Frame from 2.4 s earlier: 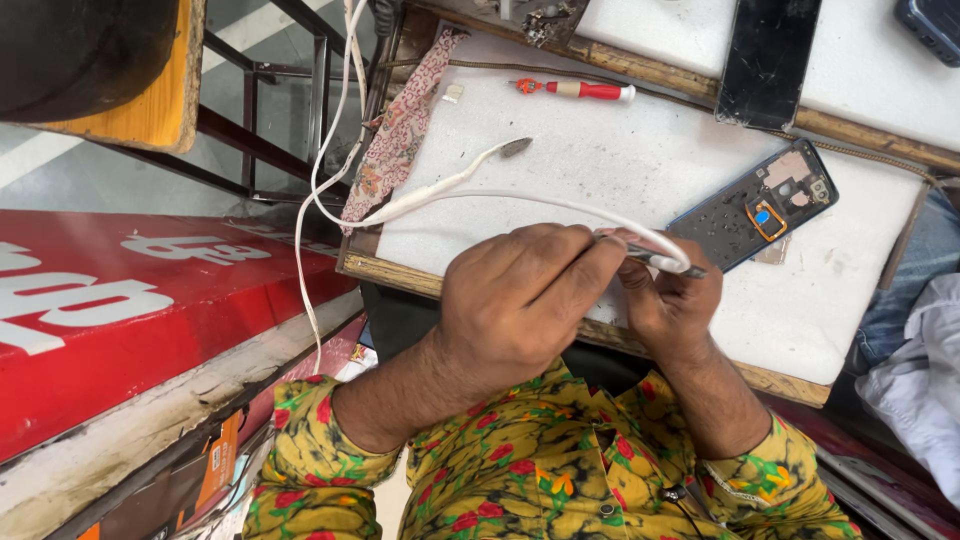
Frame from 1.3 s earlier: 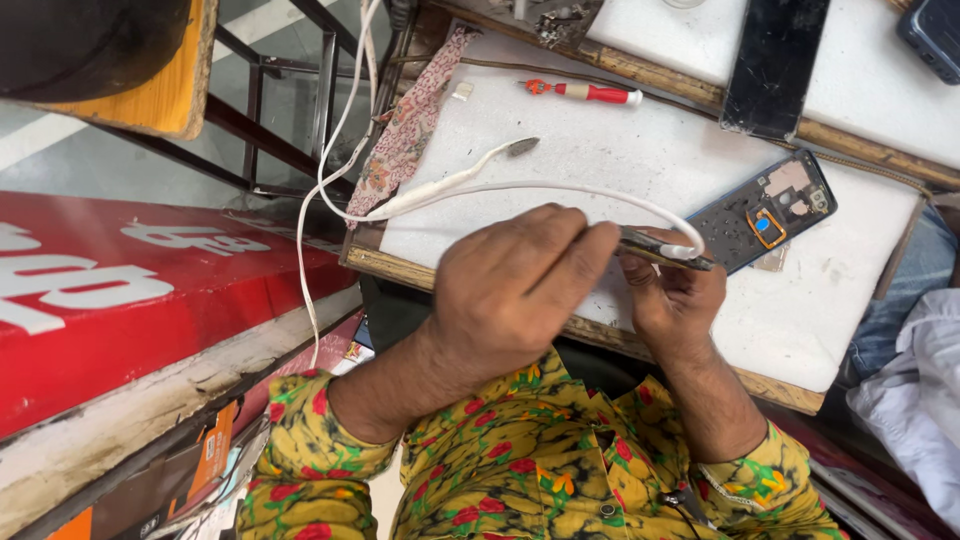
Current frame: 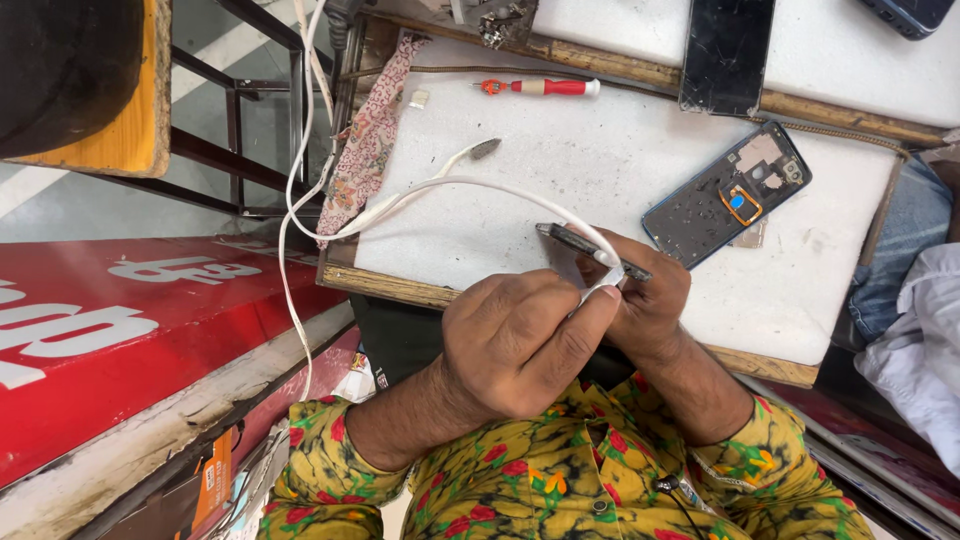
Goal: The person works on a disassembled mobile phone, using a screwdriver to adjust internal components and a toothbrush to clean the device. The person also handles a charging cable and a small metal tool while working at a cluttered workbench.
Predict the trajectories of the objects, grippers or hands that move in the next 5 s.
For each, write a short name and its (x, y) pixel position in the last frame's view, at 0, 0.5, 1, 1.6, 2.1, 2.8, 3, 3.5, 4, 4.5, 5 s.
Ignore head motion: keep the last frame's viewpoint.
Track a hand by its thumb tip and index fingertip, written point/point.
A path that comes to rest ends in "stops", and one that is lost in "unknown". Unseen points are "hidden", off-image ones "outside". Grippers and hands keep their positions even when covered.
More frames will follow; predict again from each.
opened phone with exposed battery: (591, 249) (596, 248) (595, 248) (599, 245) (613, 238) (609, 247) (620, 245) (620, 235) (610, 231) stops
white toothbrush: (413, 191) (413, 191) (413, 191) (413, 191) (449, 164) (550, 284) (539, 275) (601, 322) (612, 316) (689, 301) (712, 330)
small flat metal blade: (606, 282) (624, 278) (615, 273) hidden hidden (454, 208) stops
white charging cable: (450, 180) (456, 181) (455, 179) (456, 192) (469, 167) (460, 181) (461, 181) (476, 169) (470, 178) stops
left hand: (591, 314)/(607, 287) (601, 314)/(623, 283) (595, 310)/(618, 279) (539, 301)/(536, 296) (442, 193)/(420, 162) (530, 318)/(573, 234) (529, 311)/(582, 220) (560, 334)/(627, 293) (595, 349)/(653, 283) (610, 341)/(666, 292) (610, 352)/(688, 307)
right hand: (581, 260)/(592, 231) (579, 266)/(599, 232) (584, 265)/(595, 232) (590, 252)/(601, 232) (609, 252)/(621, 235) (607, 256)/(617, 240) (607, 251)/(618, 236) (611, 252)/(626, 236) (616, 248)/(629, 242) (606, 251)/(622, 236) (599, 246)/(612, 228)

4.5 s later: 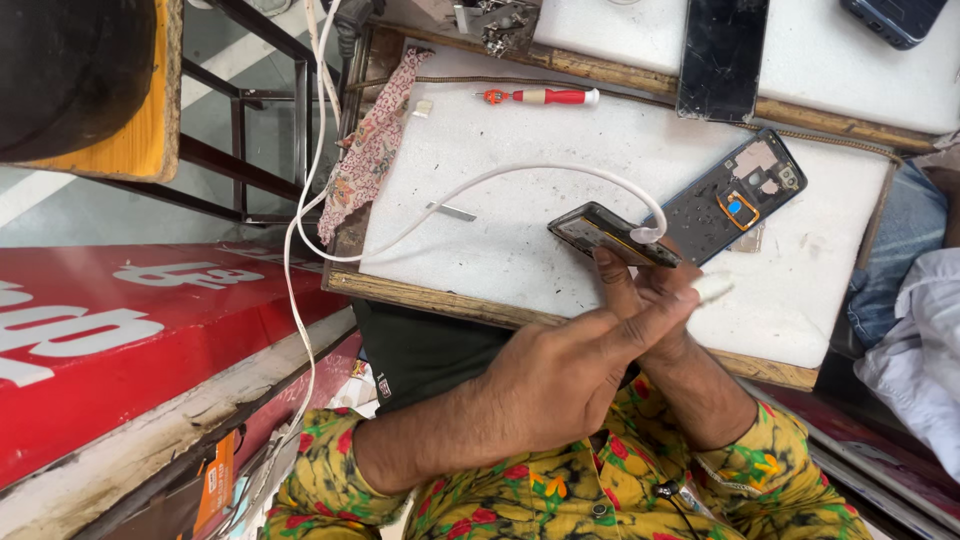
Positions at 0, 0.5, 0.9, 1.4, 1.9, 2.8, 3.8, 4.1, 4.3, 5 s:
opened phone with exposed battery: (609, 237) (606, 240) (613, 240) (631, 230) (616, 235) (553, 268) (579, 246) stops
white toothbrush: (682, 299) (706, 328) (624, 307) (472, 171) (459, 149) (440, 145) stops
dark blue phone back cover: (725, 198) (725, 198) (725, 198) (725, 198) (725, 198) (725, 198) (725, 198) (725, 198) (725, 198) (717, 175)
small flat metal blade: (451, 212) (451, 212) (451, 212) (451, 212) (451, 212) (388, 202) (306, 210) (567, 173) (552, 147) (553, 149)
white charging cable: (468, 183) (464, 183) (473, 185) (513, 124) (480, 66) (407, 160) (402, 182) stops
left hand: (608, 340)/(659, 289) (609, 353)/(682, 305) (600, 349)/(683, 314) (442, 210)/(457, 170) (439, 177)/(464, 152) (392, 217)/(403, 210) (302, 216)/(297, 214) (555, 185)/(556, 166) (556, 220)/(560, 168) (662, 240)/(685, 185)
right hand: (604, 255)/(620, 241) (597, 250)/(609, 233) (606, 254)/(610, 238) (621, 249)/(647, 214) (622, 238)/(629, 194) (551, 265)/(512, 208) (664, 250)/(665, 239) (802, 253)/(804, 252) (767, 261)/(781, 240) (754, 270)/(805, 227)

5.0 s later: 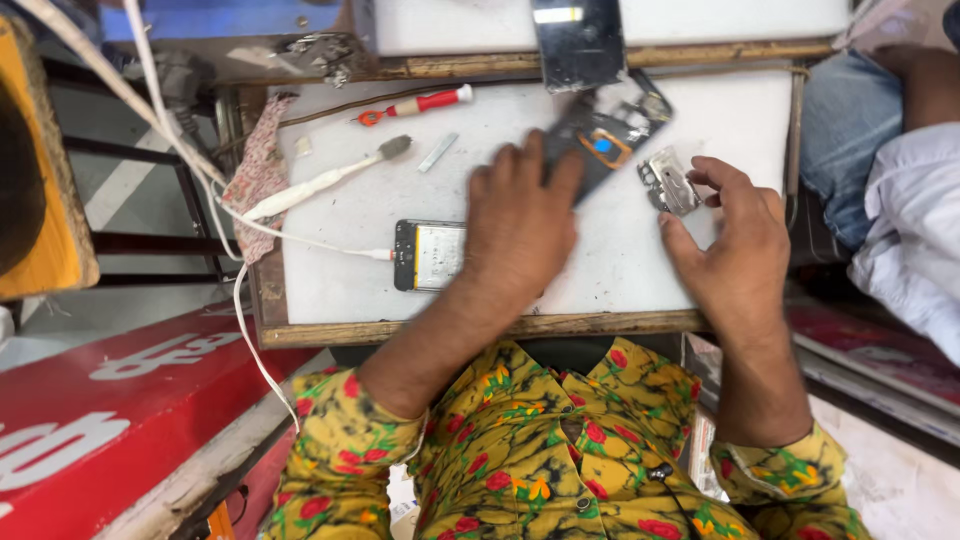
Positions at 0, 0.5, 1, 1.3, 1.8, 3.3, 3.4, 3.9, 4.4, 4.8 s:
dark blue phone back cover: (597, 141) (541, 159) stops
silver motherboard cover plate: (667, 181) (676, 212) (555, 309) (496, 300) (523, 277) stops
left hand: (567, 220)/(570, 160) (480, 276)/(470, 240) (553, 390)/(521, 281) (523, 355)/(463, 251) (519, 318)/(525, 239) (511, 320)/(509, 278) (512, 318)/(511, 274) (516, 325)/(505, 239) (518, 323)/(507, 242) (519, 324)/(511, 245)
right hand: (669, 224)/(703, 169) (672, 241)/(694, 186) (566, 308)/(552, 255) (564, 290)/(551, 246) (596, 248)/(581, 233) (542, 289)/(530, 246) (541, 288)/(528, 245) (555, 270)/(542, 238) stops

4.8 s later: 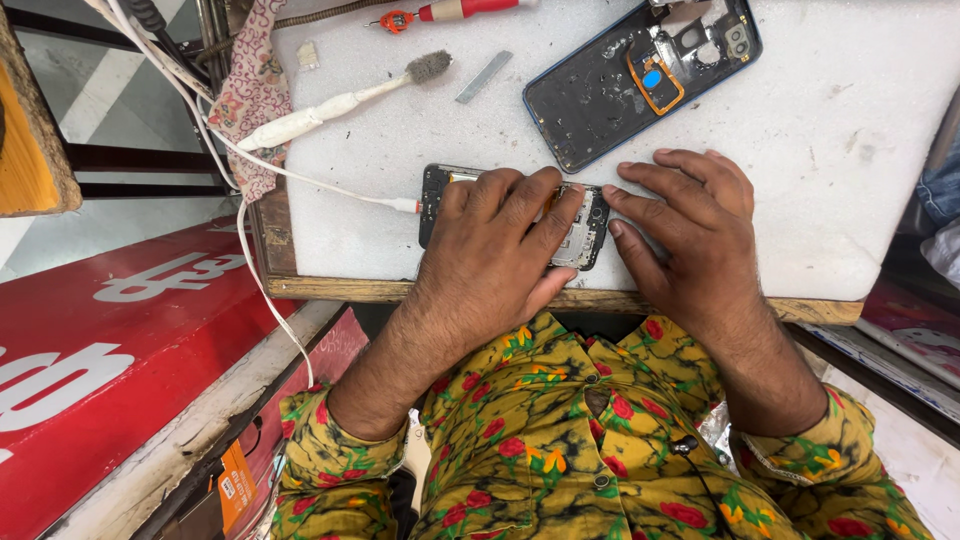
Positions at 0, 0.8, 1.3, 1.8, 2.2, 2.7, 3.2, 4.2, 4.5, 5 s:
white toothbrush: (341, 104) (341, 104) (341, 104) (341, 104) (341, 104) (341, 104) (397, 53) (399, 112) stops
red screwdriver: (458, 9) (458, 9) (458, 9) (458, 9) (458, 9) (458, 9) (458, 9) (488, 86) (521, 89) (515, 149)
left hand: (567, 283)/(574, 190) (557, 277)/(582, 218) (532, 288)/(565, 251) (528, 293)/(559, 257) (524, 292)/(547, 255) (428, 173)/(421, 139) (367, 82)/(371, 43) (508, 106)/(448, 13) (531, 105)/(475, 1) (531, 159)/(463, 74)
right hand: (616, 226)/(608, 192) (612, 225)/(601, 197) (589, 259)/(598, 198) (594, 264)/(604, 198) (594, 264)/(601, 199) (585, 259)/(597, 200) stops

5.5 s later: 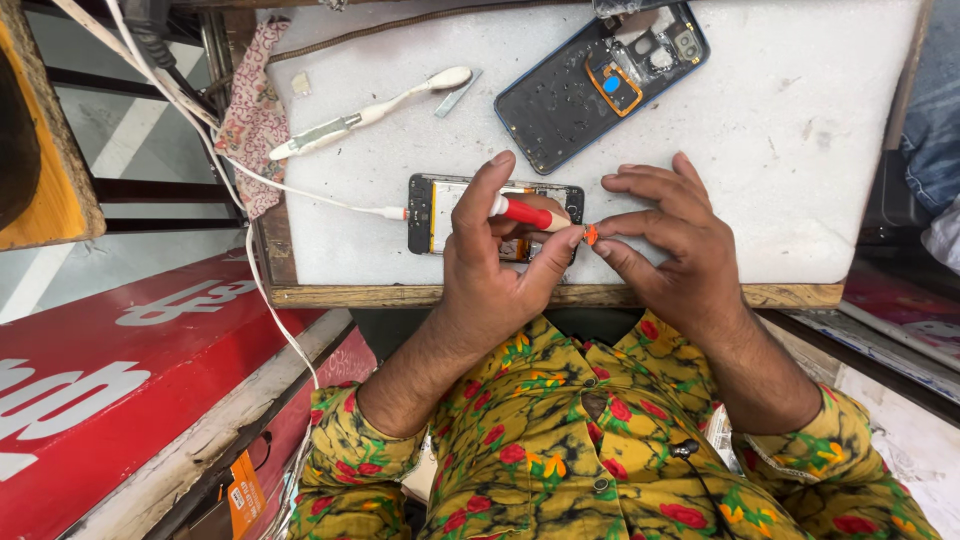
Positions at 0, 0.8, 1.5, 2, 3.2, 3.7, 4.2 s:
red screwdriver: (534, 216) (551, 238) (493, 277) (496, 276) (532, 281) (541, 282) (549, 293)
left hand: (571, 235)/(505, 161) (578, 248)/(529, 195) (523, 270)/(467, 264) (528, 267)/(494, 264) (545, 296)/(579, 282) (541, 300)/(583, 292) (555, 306)/(594, 301)
right hand: (595, 251)/(601, 230) (595, 254)/(602, 243) (569, 262)/(562, 232) (568, 261)/(562, 234) (578, 259)/(571, 229) stops

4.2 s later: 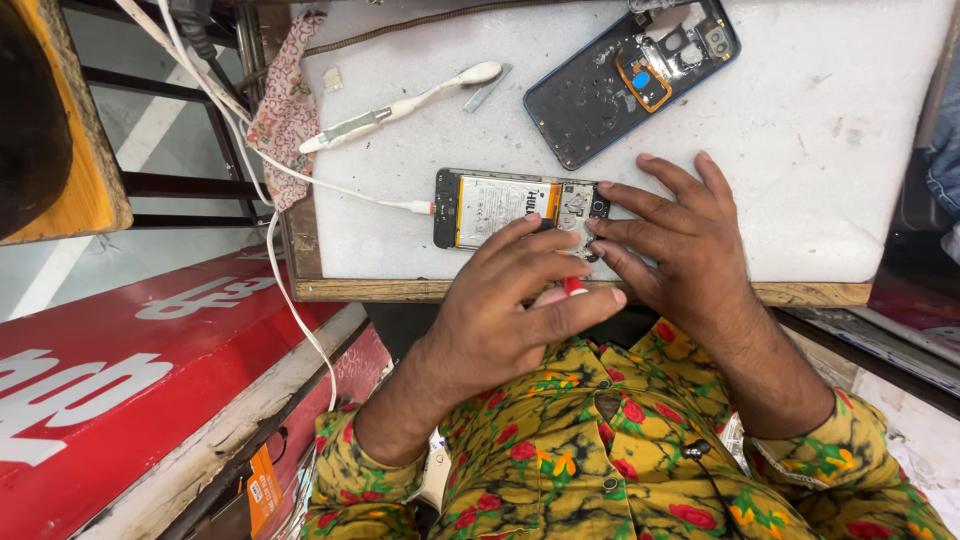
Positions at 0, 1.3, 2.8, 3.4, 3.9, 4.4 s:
red screwdriver: (573, 285) (559, 269) (547, 78) (564, 182) (595, 217) (603, 225)
left hand: (577, 299)/(619, 293) (555, 298)/(598, 289) (563, 91)/(524, 29) (589, 195)/(541, 130) (623, 227)/(587, 180) (626, 237)/(598, 196)
right hand: (599, 253)/(594, 227) (594, 250)/(590, 224) (671, 207)/(668, 192) (630, 233)/(639, 216) stops

